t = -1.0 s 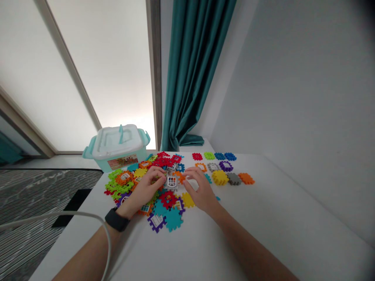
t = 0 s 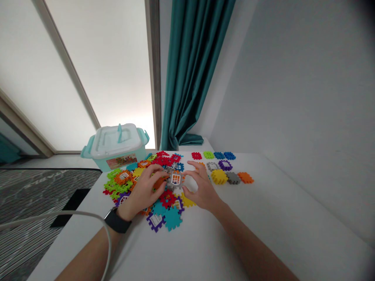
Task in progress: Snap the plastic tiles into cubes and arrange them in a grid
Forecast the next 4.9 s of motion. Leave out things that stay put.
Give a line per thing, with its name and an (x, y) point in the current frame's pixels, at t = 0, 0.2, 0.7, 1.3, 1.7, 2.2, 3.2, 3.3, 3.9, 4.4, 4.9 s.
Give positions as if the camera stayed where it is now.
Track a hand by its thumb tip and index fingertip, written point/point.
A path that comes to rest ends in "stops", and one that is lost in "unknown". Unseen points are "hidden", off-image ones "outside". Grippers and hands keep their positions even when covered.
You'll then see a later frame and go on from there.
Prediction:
gray tile with white window: (176, 179) (176, 179) (176, 179) (176, 181) (174, 178) (176, 182) (210, 172) (214, 169) (216, 161) (214, 165) (213, 166)
left hand: (164, 182)/(168, 178) (166, 185)/(170, 180) (165, 180)/(167, 181) (171, 188)/(170, 177) (168, 187)/(168, 174) (171, 190)/(172, 177) (205, 179)/(207, 167) (208, 177)/(209, 165) (208, 165)/(209, 158) (208, 168)/(209, 163) (208, 169)/(207, 164)
right hand: (185, 186)/(182, 176) (184, 186)/(182, 176) (186, 182)/(183, 180) (181, 180)/(182, 186) (179, 184)/(179, 173) (177, 191)/(174, 182) (217, 178)/(211, 171) (220, 175)/(214, 170) (226, 166)/(221, 160) (236, 165)/(231, 159) (236, 166)/(231, 159)

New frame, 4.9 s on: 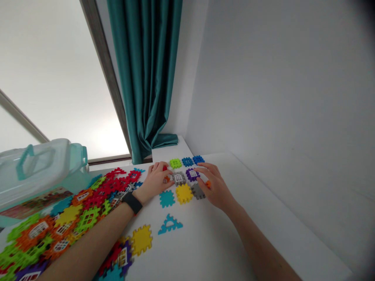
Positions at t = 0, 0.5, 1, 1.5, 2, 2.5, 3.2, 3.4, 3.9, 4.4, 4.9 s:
left hand: (173, 183)/(173, 177) (173, 183)/(173, 177) (172, 182)/(172, 175) (168, 186)/(168, 178) (132, 199)/(136, 196) (130, 208)/(136, 203) (132, 207)/(138, 203) (128, 213)/(136, 207) (105, 225)/(114, 218) (93, 228)/(101, 223) (93, 229)/(102, 222)
right hand: (199, 179)/(193, 171) (199, 179)/(194, 172) (199, 179)/(194, 172) (188, 185)/(183, 179) (177, 192)/(171, 187) (191, 198)/(186, 194) (189, 201)/(182, 195) (179, 203)/(173, 197) (149, 221)/(142, 218) (131, 219)/(124, 217) (131, 214)/(127, 206)

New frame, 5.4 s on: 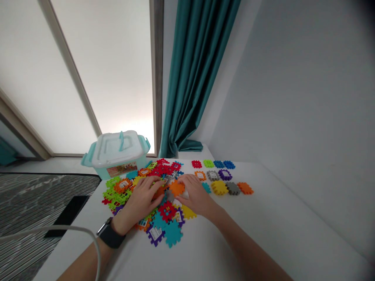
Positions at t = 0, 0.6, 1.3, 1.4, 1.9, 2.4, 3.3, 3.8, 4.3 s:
solid orange square tile: (177, 188) (175, 197) (176, 197) (176, 197) (174, 193) (174, 196) (171, 196) (173, 196) (172, 193)
left hand: (161, 194)/(165, 186) (165, 197)/(167, 195) (171, 207)/(171, 191) (170, 207)/(171, 191) (168, 200)/(168, 187) (166, 203)/(170, 188) (162, 193)/(165, 192) (168, 207)/(168, 190) (165, 202)/(166, 188)
right hand: (176, 197)/(176, 187) (177, 208)/(179, 201) (181, 193)/(182, 200) (181, 193)/(182, 201) (178, 203)/(175, 190) (175, 208)/(173, 196) (175, 206)/(173, 197) (175, 206)/(175, 194) (179, 202)/(175, 194)

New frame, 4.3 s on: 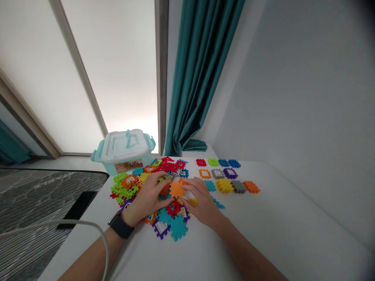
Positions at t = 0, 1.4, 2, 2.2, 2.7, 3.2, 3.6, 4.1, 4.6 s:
solid orange square tile: (177, 189) (177, 199) (180, 194) (179, 192) (178, 190) (180, 190) (182, 189) (197, 183) (236, 185)
left hand: (171, 197)/(172, 184) (173, 190)/(172, 195) (174, 200)/(179, 191) (174, 200)/(175, 188) (175, 199)/(173, 185) (175, 200)/(174, 186) (176, 197)/(175, 183) (193, 191)/(188, 180) (222, 191)/(224, 182)
right hand: (184, 198)/(181, 190) (183, 196)/(183, 197) (189, 197)/(184, 200) (189, 197)/(182, 196) (182, 200)/(180, 191) (181, 199)/(181, 188) (183, 197)/(182, 186) (200, 190)/(197, 182) (238, 194)/(236, 186)

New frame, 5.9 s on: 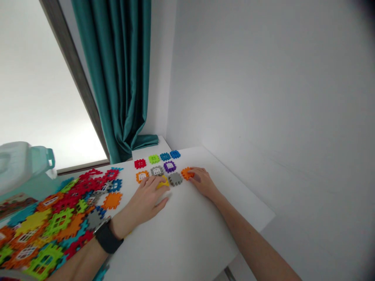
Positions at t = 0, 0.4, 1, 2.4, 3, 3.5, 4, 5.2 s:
red window tile: (96, 183) (96, 183) (96, 183) (96, 183) (96, 188) (101, 190) (87, 203) (81, 218)
left hand: (166, 198)/(170, 192) (166, 198)/(170, 192) (165, 197)/(169, 192) (65, 225)/(73, 222) (67, 226)/(72, 223) (63, 226)/(72, 220) (72, 224)/(71, 204) (78, 229)/(75, 212)
right hand: (190, 177)/(187, 174) (190, 177)/(187, 174) (191, 179)/(186, 175) (108, 190)/(107, 183) (103, 198)/(103, 192) (110, 196)/(101, 192) (103, 208)/(84, 201) (92, 224)/(91, 208)

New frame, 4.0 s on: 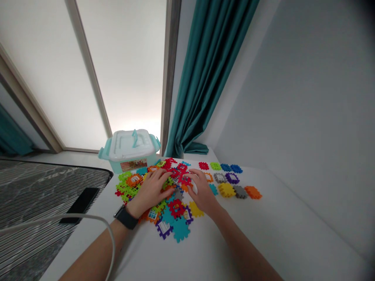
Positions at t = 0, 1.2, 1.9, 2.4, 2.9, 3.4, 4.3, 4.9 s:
red window tile: (185, 179) (180, 187) (180, 187) (180, 187) (181, 191) (182, 194) (182, 190) (183, 193)
left hand: (173, 189)/(174, 175) (177, 194)/(176, 182) (176, 194)/(176, 181) (176, 195)/(176, 181) (176, 190)/(175, 190) (178, 201)/(180, 185) (177, 197)/(179, 183) (179, 201)/(181, 187)
right hand: (191, 187)/(183, 177) (184, 195)/(185, 183) (186, 194)/(186, 183) (188, 194)/(183, 193) (189, 190)/(189, 192) (189, 189)/(191, 195) (191, 192)/(188, 183) (190, 189)/(190, 191)

